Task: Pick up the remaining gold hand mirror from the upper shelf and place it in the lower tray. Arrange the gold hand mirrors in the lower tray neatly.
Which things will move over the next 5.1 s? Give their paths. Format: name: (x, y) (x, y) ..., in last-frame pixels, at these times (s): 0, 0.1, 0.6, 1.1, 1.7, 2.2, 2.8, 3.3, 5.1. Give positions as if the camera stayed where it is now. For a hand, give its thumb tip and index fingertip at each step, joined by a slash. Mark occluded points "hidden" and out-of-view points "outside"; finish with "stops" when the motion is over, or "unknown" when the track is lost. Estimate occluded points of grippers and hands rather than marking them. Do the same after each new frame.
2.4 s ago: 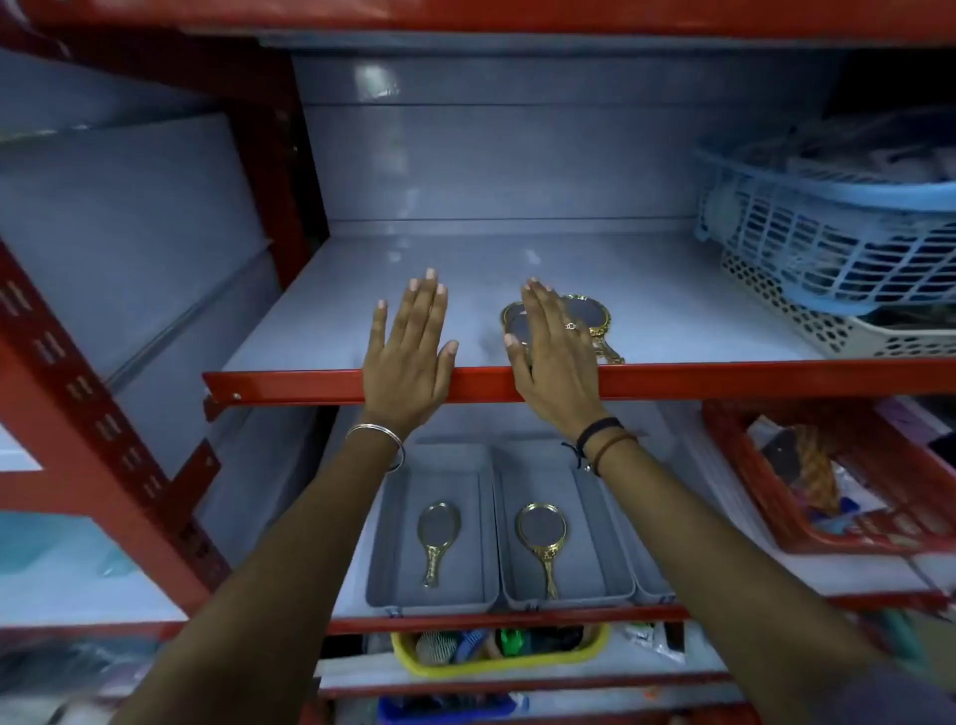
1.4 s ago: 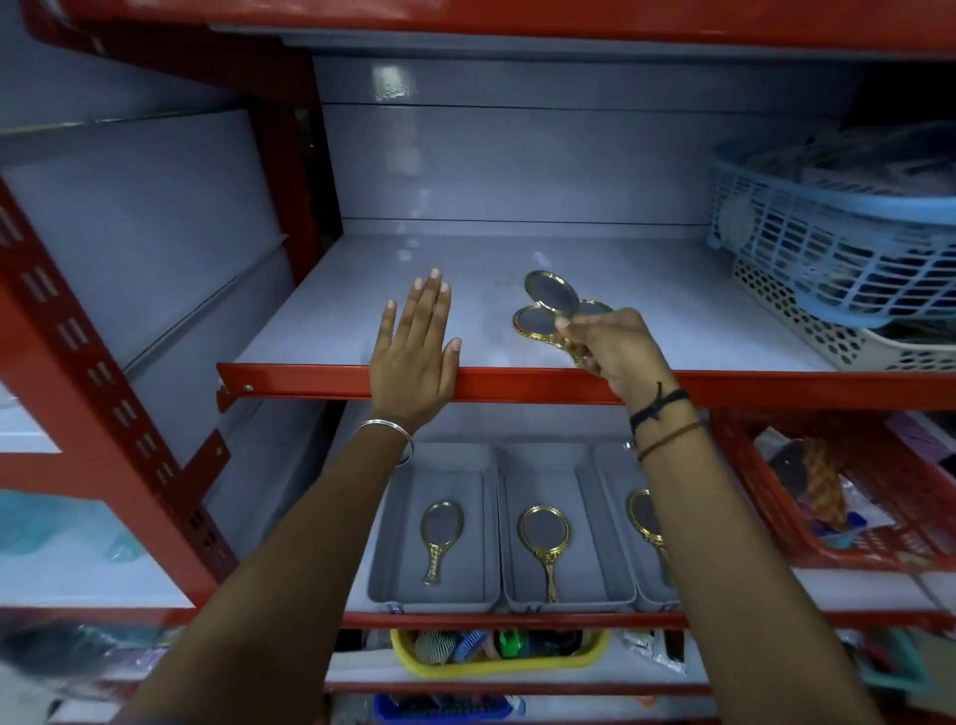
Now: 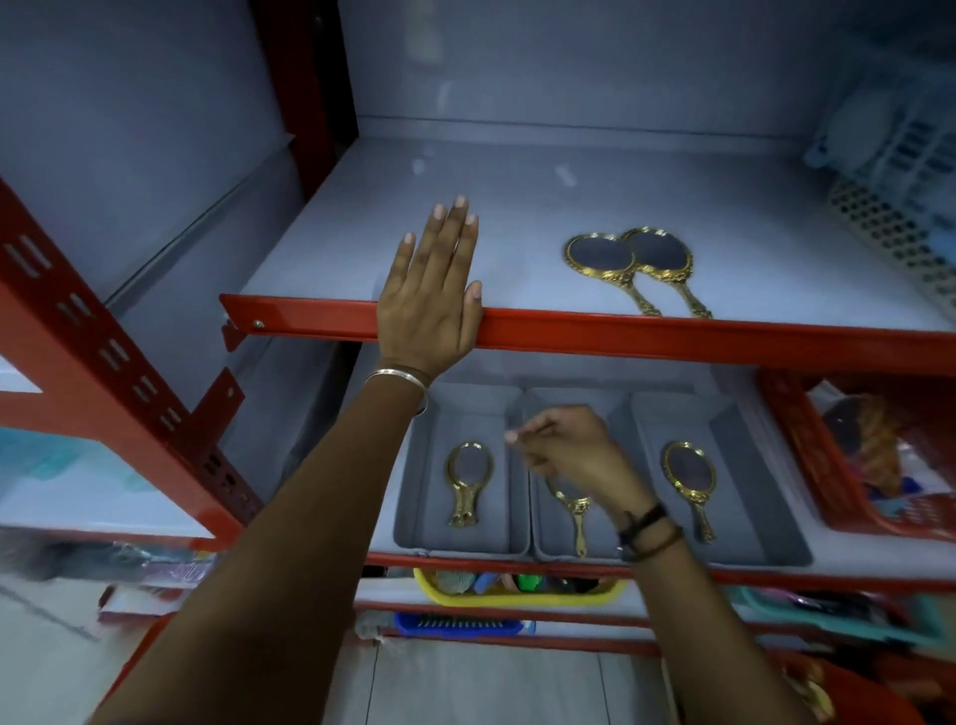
round gold hand mirror: (606, 263) (606, 263) (603, 260) (647, 222) (583, 481) (574, 488) stops
ornate oval gold hand mirror: (662, 260) (662, 260) (662, 260) (662, 260) (662, 260) (662, 260) (669, 259) (692, 237) (706, 480)
left hand: (469, 274)/(457, 211) (467, 276)/(453, 211) (500, 272)/(477, 205) (498, 274)/(476, 210) (500, 268)/(478, 206) (501, 269)/(479, 208) (563, 271)/(536, 206) (562, 277)/(538, 215) (747, 454)/(747, 422)
right hand: (506, 437)/(519, 443) (553, 384)/(565, 389) (652, 289)/(649, 271) (657, 278)/(655, 299) (595, 517)/(606, 523) (600, 487)/(612, 490) (676, 292)/(699, 275) (699, 272)/(713, 293) (725, 518)/(736, 515)

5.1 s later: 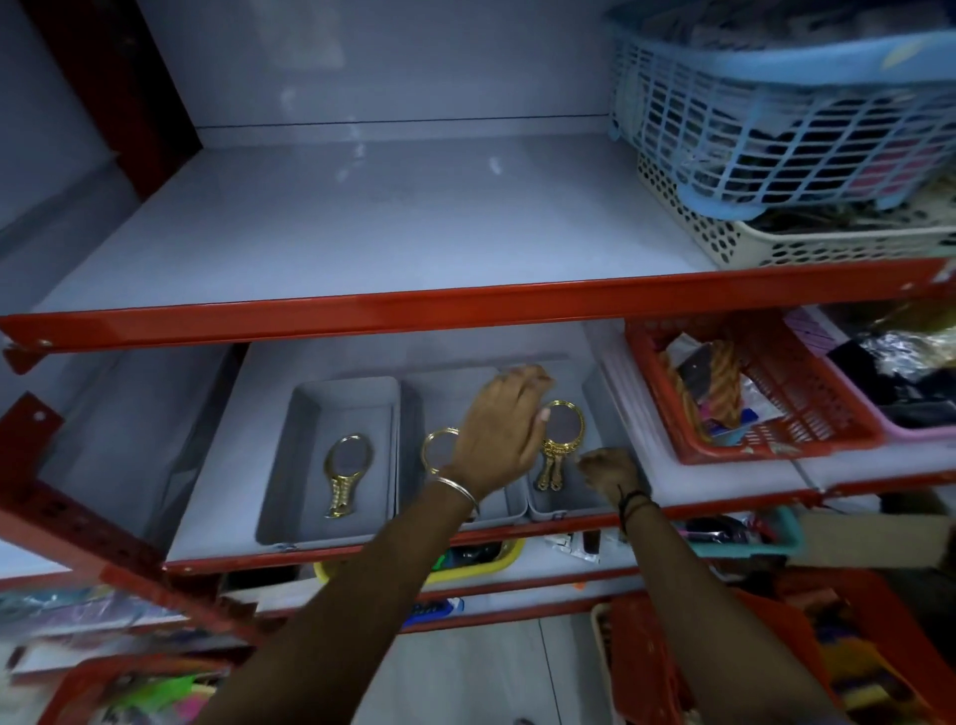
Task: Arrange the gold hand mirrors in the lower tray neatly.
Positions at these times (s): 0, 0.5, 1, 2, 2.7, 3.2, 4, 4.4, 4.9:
left hand: (539, 402)/(544, 374) (548, 470)/(546, 467) (555, 464)/(558, 472) (561, 474)/(560, 469) (459, 437)/(459, 435) (436, 486)/(432, 487) (442, 489)/(438, 492) (441, 487)/(438, 492) (441, 478)/(443, 485)
right hand: (580, 467)/(582, 462) (571, 476)/(560, 477) (580, 481)/(572, 478) (580, 473)/(570, 473) (536, 435)/(535, 434) (469, 489)/(466, 501) (465, 497)/(460, 503) (468, 494)/(459, 498) (470, 479)/(458, 483)

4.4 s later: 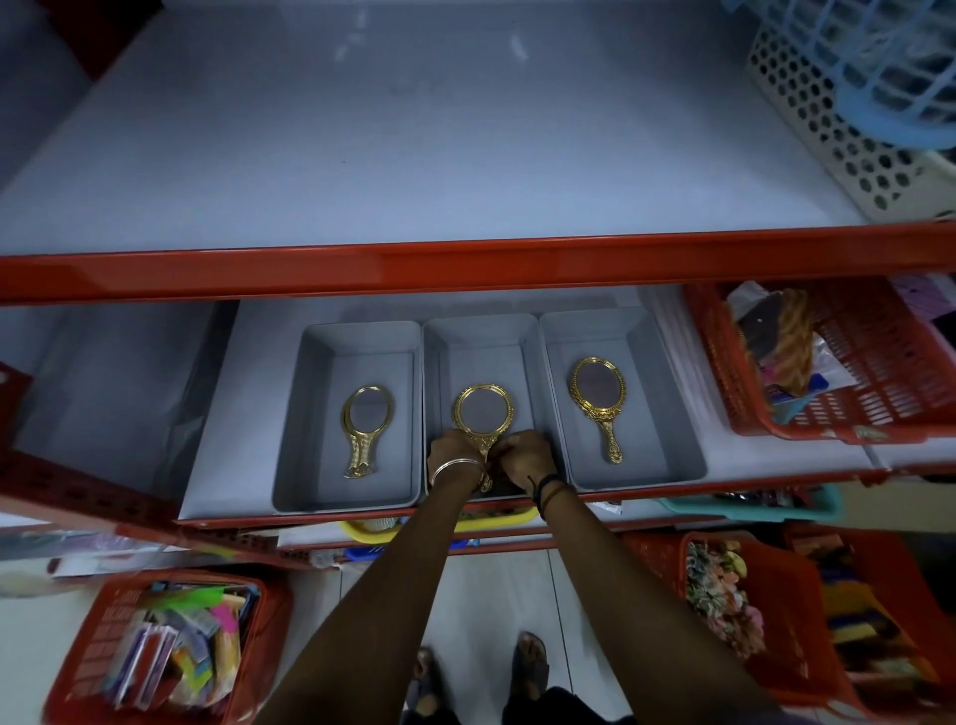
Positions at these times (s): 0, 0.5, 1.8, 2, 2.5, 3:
left hand: (470, 450)/(467, 452) (470, 440)/(472, 445) (334, 403)/(338, 406) (333, 437)/(335, 439) (341, 442)/(349, 448) (343, 445)/(349, 449)
right hand: (500, 457)/(489, 460) (502, 441)/(488, 444) (391, 417)/(381, 424) (381, 439)/(373, 442) (369, 443)/(367, 451) (368, 446)/(364, 453)

